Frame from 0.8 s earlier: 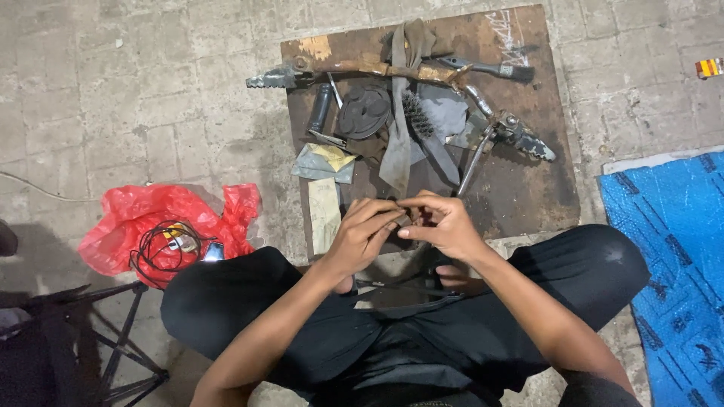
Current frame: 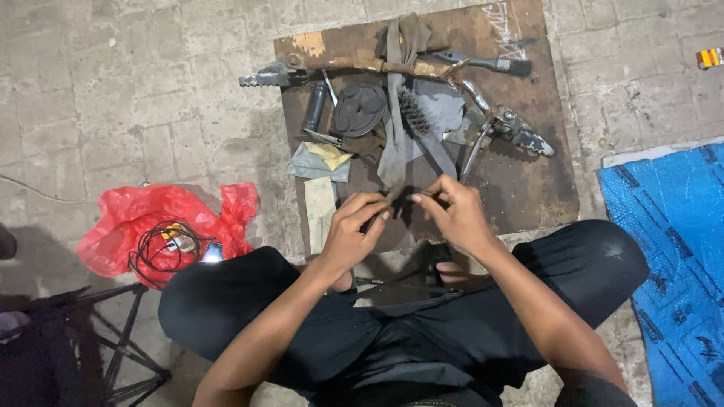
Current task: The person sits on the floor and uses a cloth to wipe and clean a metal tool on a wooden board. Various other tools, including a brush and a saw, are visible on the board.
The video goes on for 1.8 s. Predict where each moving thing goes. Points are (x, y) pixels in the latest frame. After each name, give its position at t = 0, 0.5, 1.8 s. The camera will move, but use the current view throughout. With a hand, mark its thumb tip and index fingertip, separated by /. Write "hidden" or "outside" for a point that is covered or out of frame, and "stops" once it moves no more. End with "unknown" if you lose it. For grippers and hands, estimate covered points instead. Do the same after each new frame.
right hand: (418, 199)/(426, 199) (414, 206)/(414, 201) (404, 213)/(399, 206)

